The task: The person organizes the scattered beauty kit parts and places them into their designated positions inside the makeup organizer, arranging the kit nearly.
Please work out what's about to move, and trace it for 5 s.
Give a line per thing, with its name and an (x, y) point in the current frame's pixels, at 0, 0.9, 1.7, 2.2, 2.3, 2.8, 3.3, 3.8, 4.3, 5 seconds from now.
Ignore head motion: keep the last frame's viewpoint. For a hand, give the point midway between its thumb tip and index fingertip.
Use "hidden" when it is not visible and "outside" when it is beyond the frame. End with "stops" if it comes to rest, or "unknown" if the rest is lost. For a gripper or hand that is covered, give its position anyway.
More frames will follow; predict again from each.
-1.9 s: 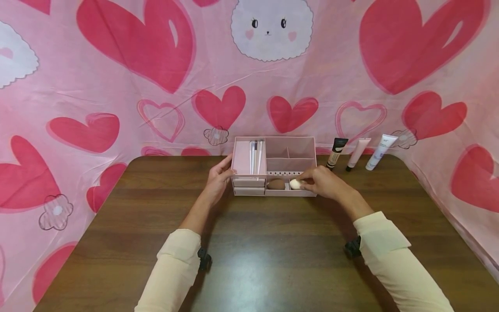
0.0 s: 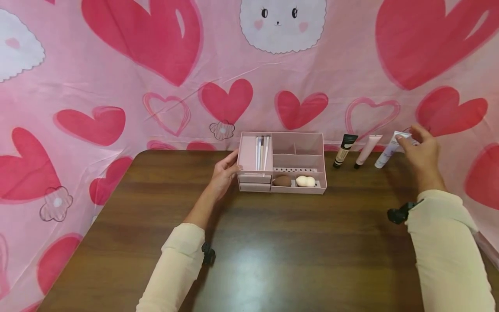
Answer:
white cosmetic tube: (391, 149) hidden (391, 151) (392, 151) (391, 152) (376, 149) (350, 145) (323, 142) (304, 135) (285, 140)

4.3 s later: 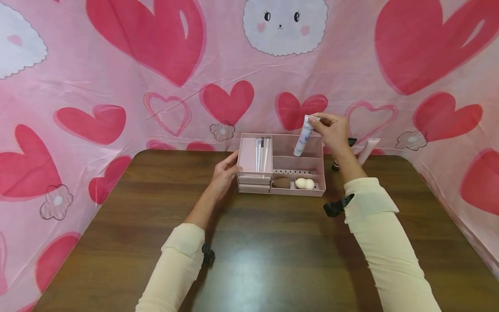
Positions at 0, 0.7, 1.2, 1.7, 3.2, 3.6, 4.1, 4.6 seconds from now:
white cosmetic tube: (304, 136) (285, 141) (283, 145) stops
right hand: (310, 116) (289, 126) (285, 133) (285, 134) (358, 120) (379, 125) (383, 139) (373, 141)

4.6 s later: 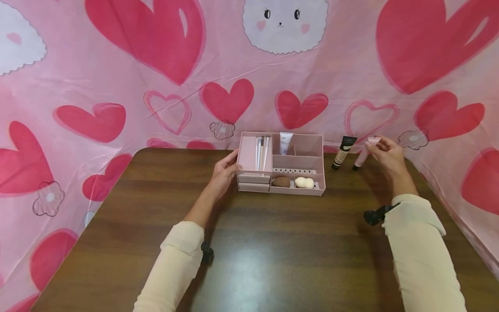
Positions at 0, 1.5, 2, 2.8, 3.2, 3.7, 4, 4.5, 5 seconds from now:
pink cosmetic tube: (366, 153) (365, 150) (370, 147) (363, 142) (352, 140) (333, 138) (323, 137) (313, 136) (306, 138)
right hand: (374, 140) (372, 137) (380, 131) (371, 124) (358, 124) (336, 122) (325, 121) (315, 120) (307, 125)

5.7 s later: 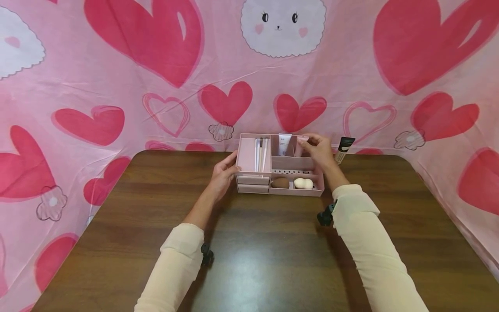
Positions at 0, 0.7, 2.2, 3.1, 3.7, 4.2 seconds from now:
right hand: (301, 139) (301, 137) (341, 137) (344, 139) stops

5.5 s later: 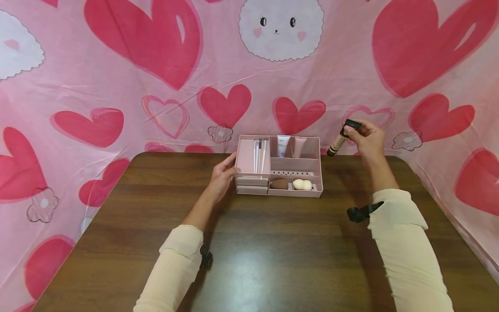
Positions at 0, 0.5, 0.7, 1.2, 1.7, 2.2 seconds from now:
black and beige foundation tube: (342, 138) (331, 133) (327, 136) (321, 141) (318, 145) (315, 151)
right hand: (350, 125) (338, 119) (334, 122) (326, 128) (322, 133) (317, 140)

